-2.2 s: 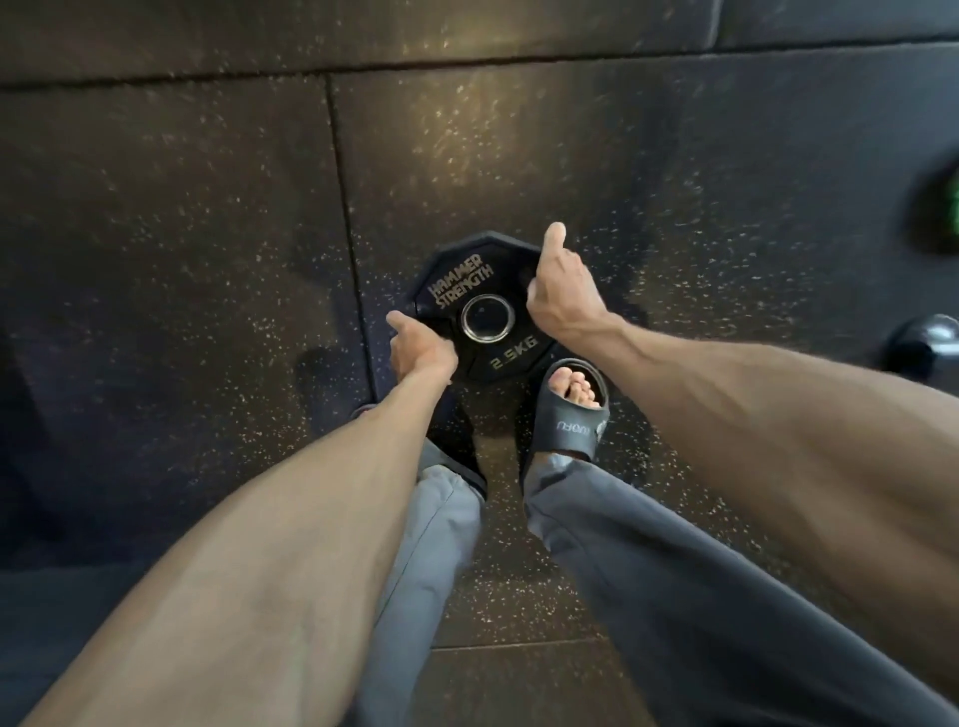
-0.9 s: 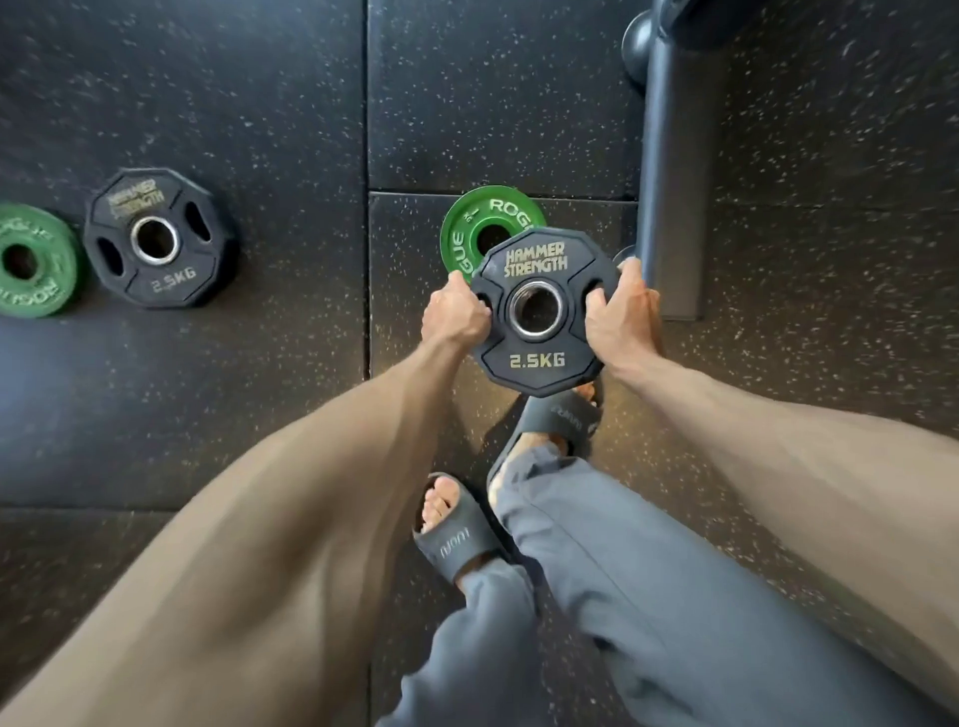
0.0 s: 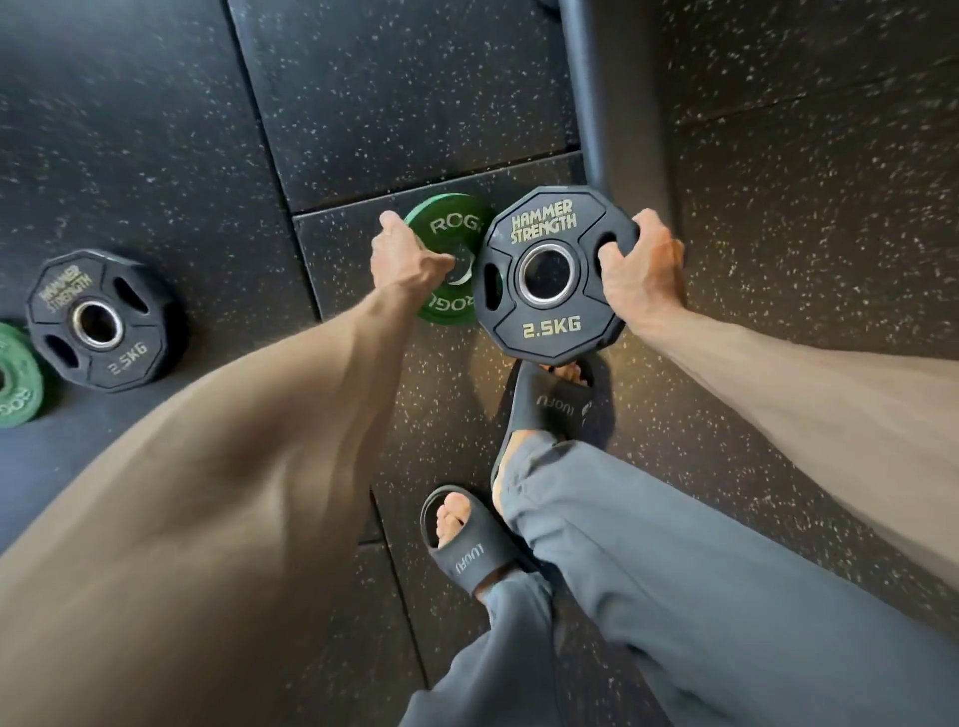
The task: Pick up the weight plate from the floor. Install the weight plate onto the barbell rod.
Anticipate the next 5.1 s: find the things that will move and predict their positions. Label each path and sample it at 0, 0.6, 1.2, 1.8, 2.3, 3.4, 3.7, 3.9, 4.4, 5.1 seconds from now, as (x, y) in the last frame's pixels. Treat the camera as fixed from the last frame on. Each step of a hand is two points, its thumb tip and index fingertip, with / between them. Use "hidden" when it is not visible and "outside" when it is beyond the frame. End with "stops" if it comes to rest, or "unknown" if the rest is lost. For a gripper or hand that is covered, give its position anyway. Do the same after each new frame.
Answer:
black 2.5 kg weight plate: (551, 274) (742, 601) hidden hidden hidden hidden hidden hidden hidden hidden
green Rogue weight plate: (453, 259) (647, 467) hidden hidden hidden hidden hidden hidden hidden hidden
left hand: (452, 262)/(401, 237) (679, 661)/(659, 593) unknown
right hand: (615, 240)/(619, 239) outside unknown

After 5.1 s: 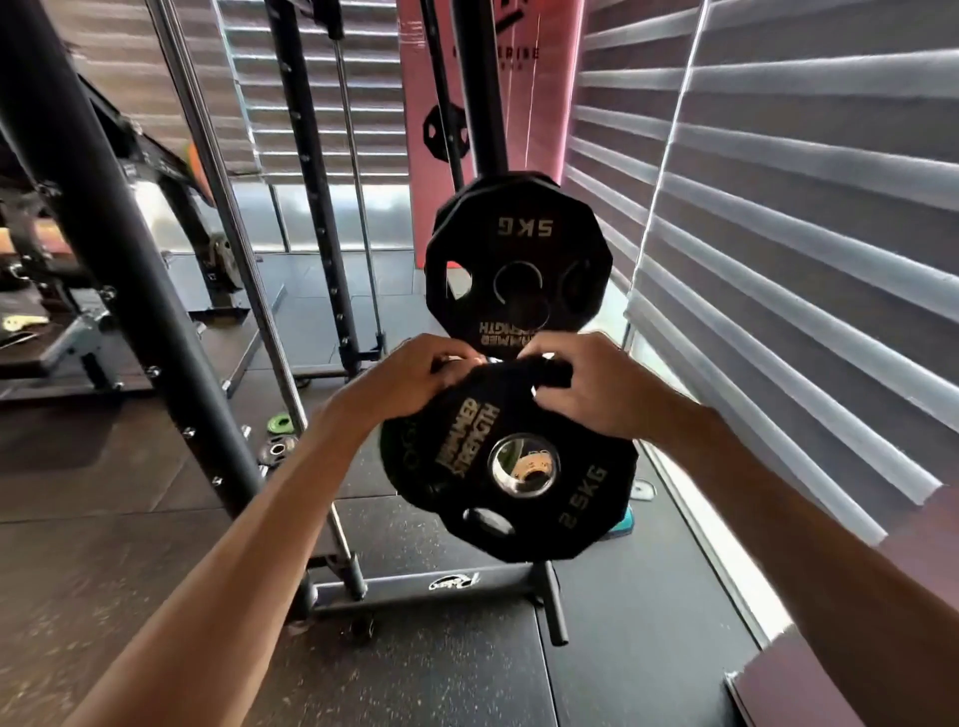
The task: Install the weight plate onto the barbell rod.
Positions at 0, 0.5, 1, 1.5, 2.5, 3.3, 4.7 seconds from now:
black 2.5 kg weight plate: (524, 460) (543, 318) (525, 302) (520, 289) (536, 343) stops
green Rogue weight plate: (408, 453) (444, 443) (469, 436) (480, 485) (585, 520) (608, 531) (550, 535)
small cream weight plate: (535, 471) (535, 471) (535, 471) (535, 471) (537, 468) (553, 496) (538, 595)
left hand: (468, 365)/(482, 371) (470, 379)/(483, 351) (490, 362)/(481, 340) (508, 439)/(492, 438) (527, 470)/(520, 456) (538, 488)/(545, 490) (535, 577)/(537, 573)
right hand: (541, 384)/(522, 366) (580, 256)/(566, 227) (565, 253)/(548, 218) (602, 287)/(609, 260) (566, 468)/(566, 474) (571, 484)/(580, 495) (538, 520)/(541, 513)

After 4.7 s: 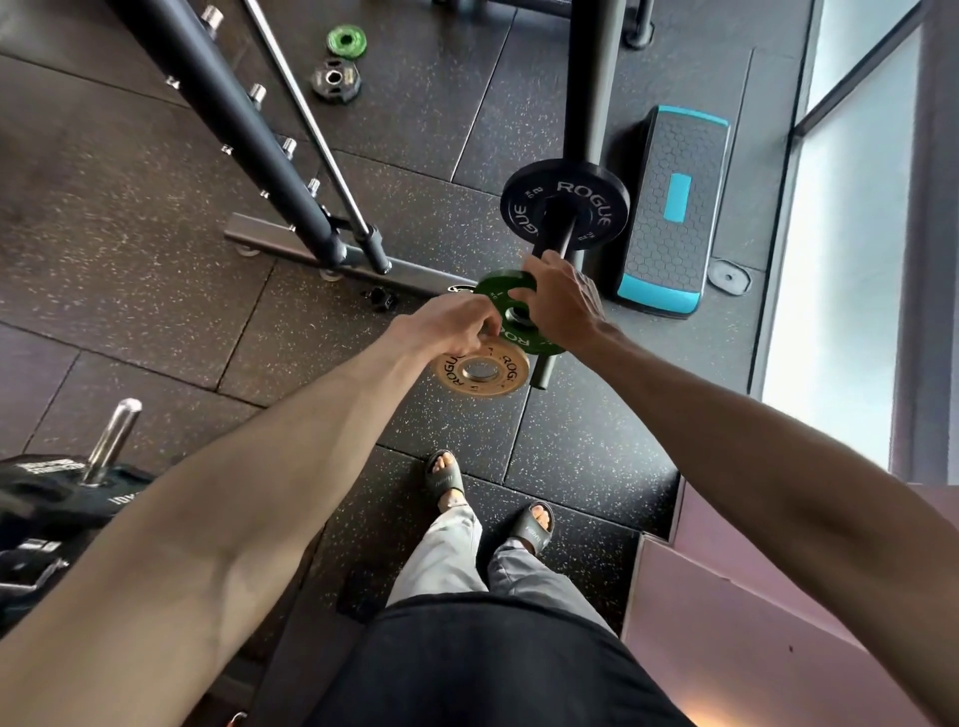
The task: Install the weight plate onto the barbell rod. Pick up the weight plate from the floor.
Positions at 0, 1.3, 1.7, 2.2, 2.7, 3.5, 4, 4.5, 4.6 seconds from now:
green Rogue weight plate: (515, 313) (559, 234) (562, 222) (549, 234) hidden hidden hidden hidden hidden
small cream weight plate: (479, 366) (540, 309) (563, 251) (539, 263) hidden hidden hidden hidden hidden
left hand: (479, 349)/(484, 345) (532, 292)/(532, 289) (526, 236)/(540, 233) (353, 339)/(357, 348) (32, 445)/(49, 452) outside outside outside outside
right hand: (515, 287)/(526, 279) (571, 293)/(576, 297) (592, 259)/(590, 246) (385, 336)/(385, 337) (61, 428)/(89, 430) outside outside outside outside

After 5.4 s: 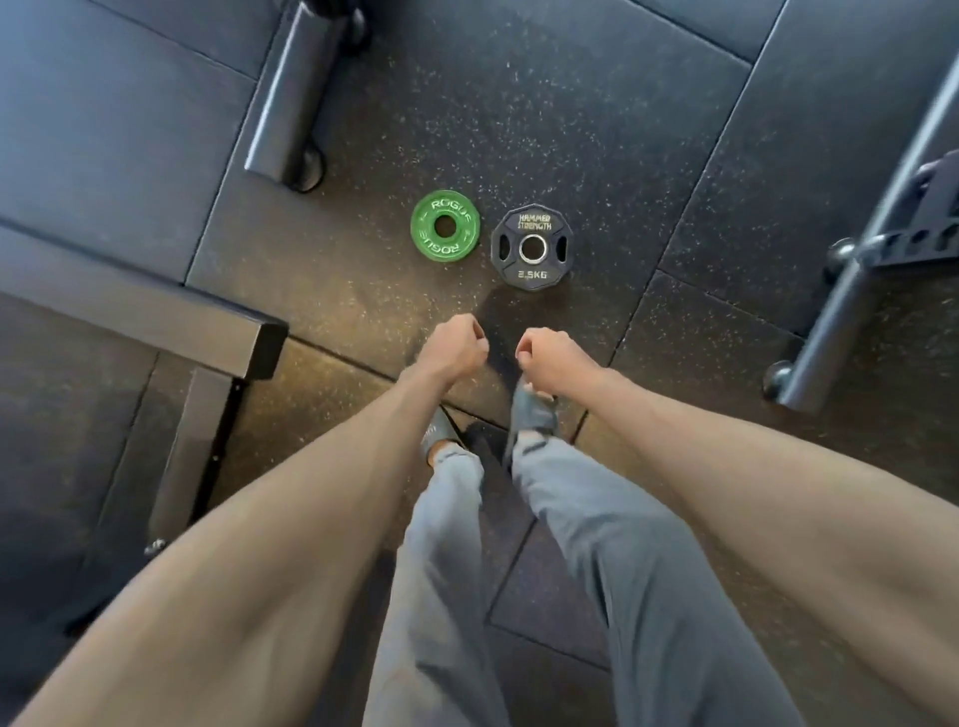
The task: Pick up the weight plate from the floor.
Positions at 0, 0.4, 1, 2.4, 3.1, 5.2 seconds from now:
black 2.5 kg weight plate: (532, 247) (532, 247) (533, 246) (11, 134) outside hidden
green Rogue weight plate: (445, 226) (445, 226) (442, 224) outside outside hidden
left hand: (478, 343)/(480, 347) (454, 273)/(451, 267) (453, 262)/(442, 237) outside outside unknown
right hand: (528, 356)/(520, 363) (504, 286)/(510, 287) (494, 262)/(505, 257) (16, 99)/outside outside unknown

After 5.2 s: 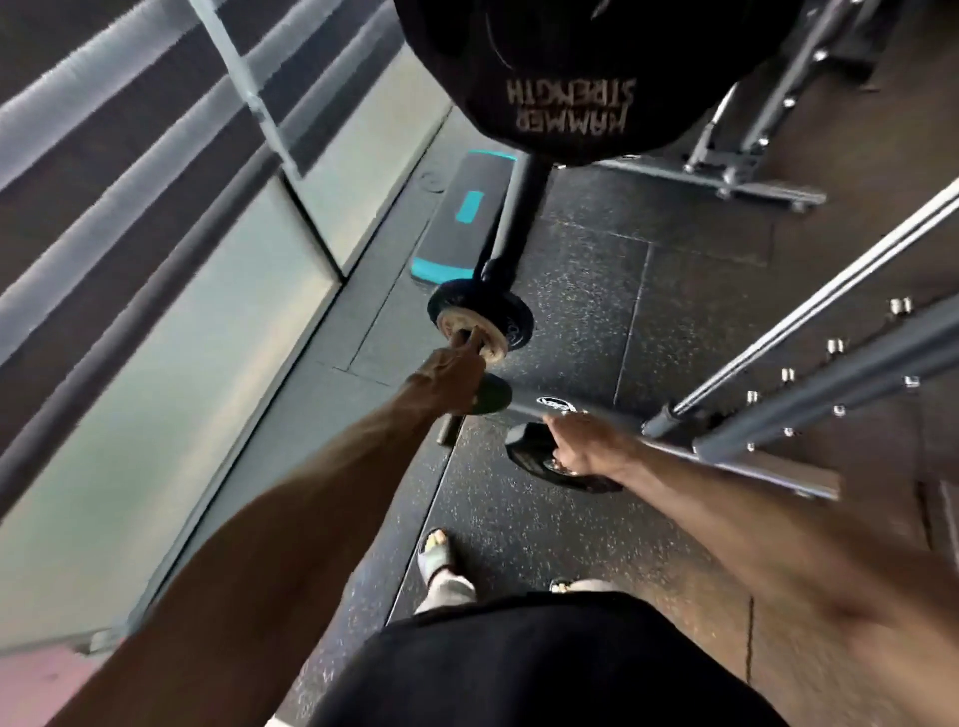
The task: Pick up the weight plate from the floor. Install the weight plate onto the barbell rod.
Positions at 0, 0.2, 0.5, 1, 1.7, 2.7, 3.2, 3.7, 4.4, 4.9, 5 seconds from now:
black 2.5 kg weight plate: hidden (552, 449) (547, 451) (556, 468) (529, 418) (582, 127) (562, 53) (549, 19) (579, 15) stops
green Rogue weight plate: hidden (471, 380) (465, 379) (466, 383) (475, 338) (422, 302) (413, 245) (414, 218) (423, 293) (419, 349) (429, 348)

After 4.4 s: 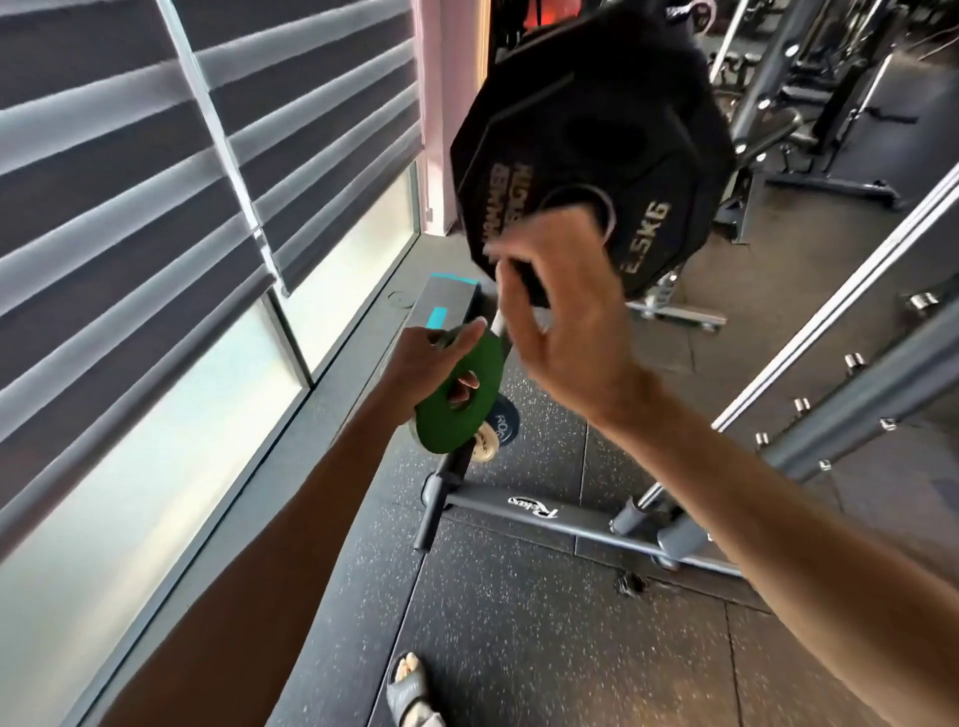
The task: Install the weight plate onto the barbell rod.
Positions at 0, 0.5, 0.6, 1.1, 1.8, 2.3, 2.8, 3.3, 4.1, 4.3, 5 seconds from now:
green Rogue weight plate: (460, 391) (432, 441) (439, 441) (488, 434) (508, 479) (440, 481) (443, 446) (465, 446) (457, 444) (449, 445) (462, 451)
small cream weight plate: (481, 441) (481, 441) (481, 441) (474, 442) (442, 495) (394, 541) (441, 487) (461, 469) (453, 468) (450, 469) (467, 468)
left hand: (481, 332)/(471, 359) (431, 400)/(430, 404) (436, 403)/(432, 410) (464, 416)/(468, 408) (446, 471)/(445, 469) (398, 507)/(398, 512) (430, 465)/(429, 469) (441, 455)/(445, 452) (418, 441)/(416, 445) (411, 433)/(408, 440) (437, 415)/(436, 389)
right hand: (510, 257)/(505, 250) (429, 470)/(442, 432) (443, 452)/(452, 429) (503, 447)/(507, 435) (515, 476)/(521, 461) (450, 473)/(452, 447) (461, 447)/(467, 426) (481, 475)/(492, 468) (470, 470)/(472, 474) (463, 459)/(466, 466) (415, 448)/(473, 453)

